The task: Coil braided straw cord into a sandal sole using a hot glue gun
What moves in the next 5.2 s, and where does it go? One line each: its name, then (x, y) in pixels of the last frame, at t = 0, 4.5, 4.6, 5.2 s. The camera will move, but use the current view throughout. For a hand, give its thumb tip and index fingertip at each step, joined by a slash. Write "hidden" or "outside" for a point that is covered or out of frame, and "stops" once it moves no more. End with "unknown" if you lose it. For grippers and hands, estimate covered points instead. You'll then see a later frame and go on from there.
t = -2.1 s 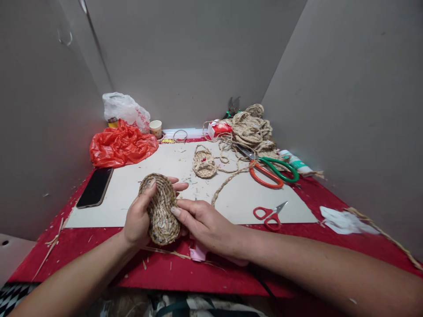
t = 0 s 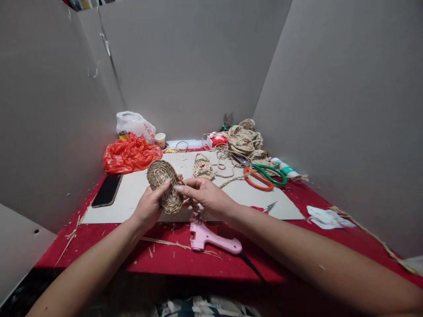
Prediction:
coiled straw sole with braided cord tail: (165, 187) (164, 197) stops
left hand: (172, 180)/(179, 177) (199, 203)/(203, 201) (197, 199)/(199, 203) (145, 169)/(141, 181)

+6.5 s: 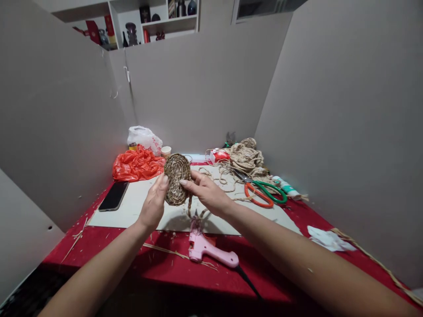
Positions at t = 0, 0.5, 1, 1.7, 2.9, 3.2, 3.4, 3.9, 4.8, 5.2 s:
coiled straw sole with braided cord tail: (176, 179) (178, 187) (170, 190) (174, 197) (124, 157) (144, 178) (152, 183) (157, 191) (167, 201) (169, 205)
pink hot glue gun: (206, 247) (206, 247) (206, 247) (206, 247) (206, 247) (206, 247) (206, 247) (267, 187) (194, 207) (204, 201)
long loose straw strip: (172, 253) (172, 253) (172, 253) (172, 253) (172, 253) (172, 253) (172, 253) (243, 224) (228, 254) (228, 254)
left hand: (167, 177)/(175, 172) (169, 183)/(179, 180) (165, 179)/(171, 178) (180, 191)/(181, 189) (128, 152)/(130, 148) (150, 174)/(151, 168) (157, 179)/(157, 175) (163, 187)/(163, 184) (172, 195)/(173, 197) (173, 194)/(176, 195)
right hand: (180, 181)/(177, 178) (177, 188)/(176, 183) (180, 195)/(180, 197) (184, 202)/(191, 212) (227, 181)/(224, 182) (228, 193)/(221, 183) (215, 258)/(209, 234) (245, 197)/(230, 196) (184, 214)/(183, 216) (189, 205)/(192, 209)

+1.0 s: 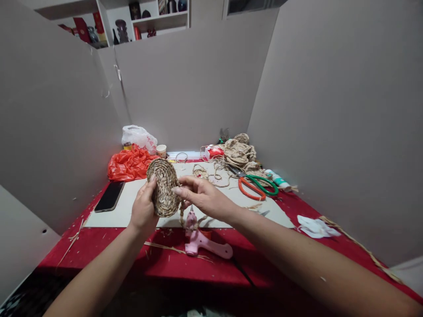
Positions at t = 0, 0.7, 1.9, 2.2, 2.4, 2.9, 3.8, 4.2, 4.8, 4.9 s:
coiled straw sole with braided cord tail: (163, 188) (167, 195) (117, 158) (139, 177) (146, 182) (151, 190) (162, 200) (164, 203) stops
pink hot glue gun: (202, 242) (202, 242) (202, 242) (202, 242) (202, 242) (255, 180) (188, 203) (198, 197) (196, 208) (196, 208)
long loose straw strip: (172, 248) (172, 248) (172, 248) (172, 248) (172, 248) (234, 218) (221, 247) stops
left hand: (158, 177)/(164, 176) (172, 189)/(174, 187) (121, 152)/(122, 149) (145, 173)/(145, 167) (151, 178)/(152, 175) (157, 185)/(158, 183) (167, 193)/(168, 195) stops
right hand: (172, 192)/(172, 194) (177, 199)/(184, 208) (219, 177)/(217, 178) (221, 188)/(214, 179) (210, 251)/(203, 229) (235, 191)/(222, 191) (178, 211)/(177, 213) (183, 202)/(186, 206) (183, 211)/(186, 216) (183, 211)/(188, 215)

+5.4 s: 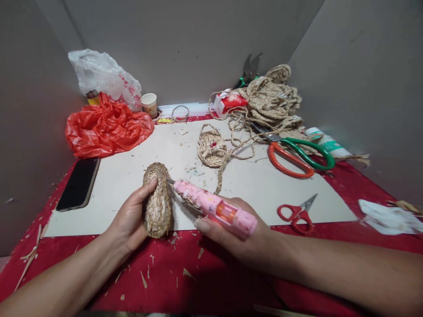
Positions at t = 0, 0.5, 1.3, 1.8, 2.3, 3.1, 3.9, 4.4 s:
coiled straw sole with braided cord tail: (157, 200) (157, 199) (155, 198) (154, 196) (153, 195) (150, 193) (148, 190) (144, 187)
pink hot glue gun: (214, 207) (215, 209) (216, 214) (217, 219) (217, 224) (218, 228) (217, 234) (210, 249)
left hand: (159, 184)/(167, 183) (157, 184)/(167, 181) (156, 182)/(167, 177) (154, 180)/(162, 176) (153, 180)/(160, 177) (151, 177)/(159, 173) (148, 175)/(153, 176) (144, 173)/(150, 172)
right hand: (194, 223)/(211, 229) (196, 224)/(216, 232) (196, 230)/(222, 241) (197, 235)/(226, 244) (195, 240)/(222, 248) (195, 244)/(220, 255) (197, 251)/(221, 258) unknown

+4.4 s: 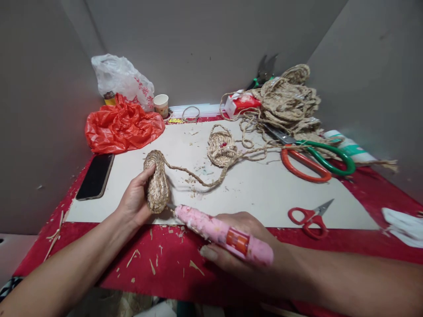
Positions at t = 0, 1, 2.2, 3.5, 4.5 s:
coiled straw sole with braided cord tail: (156, 181) (158, 189) (166, 191) stops
pink hot glue gun: (217, 238) (201, 259) stops
left hand: (156, 168)/(162, 168) (170, 182)/(166, 177) (177, 184)/(173, 182) (177, 180)/(172, 180) (176, 179)/(174, 180)

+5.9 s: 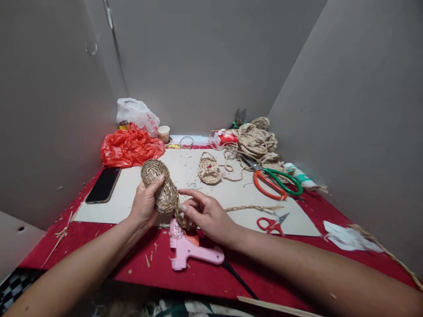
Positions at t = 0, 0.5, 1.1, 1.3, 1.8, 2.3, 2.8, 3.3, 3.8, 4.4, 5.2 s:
coiled straw sole with braided cord tail: (160, 186) (168, 174) (198, 150) (200, 142) (200, 200) (187, 208) (191, 214) (191, 220) (192, 216) (200, 207) (202, 197)
left hand: (167, 176)/(163, 177) (170, 159)/(166, 162) (199, 168)/(191, 162) (196, 172)/(190, 160) (135, 164)/(141, 144) (182, 203)/(177, 168) (205, 235)/(201, 232) (205, 218)/(205, 200) (198, 194)/(196, 181) (197, 177)/(193, 167) (194, 167)/(192, 161)
right hand: (180, 209)/(174, 196) (181, 202)/(183, 206) (213, 176)/(207, 182) (221, 178)/(212, 179) (237, 213)/(249, 215) (226, 206)/(239, 214) (218, 206)/(229, 213) (221, 209)/(231, 215) (224, 196)/(215, 180) (233, 206)/(217, 188) (230, 220)/(219, 186)

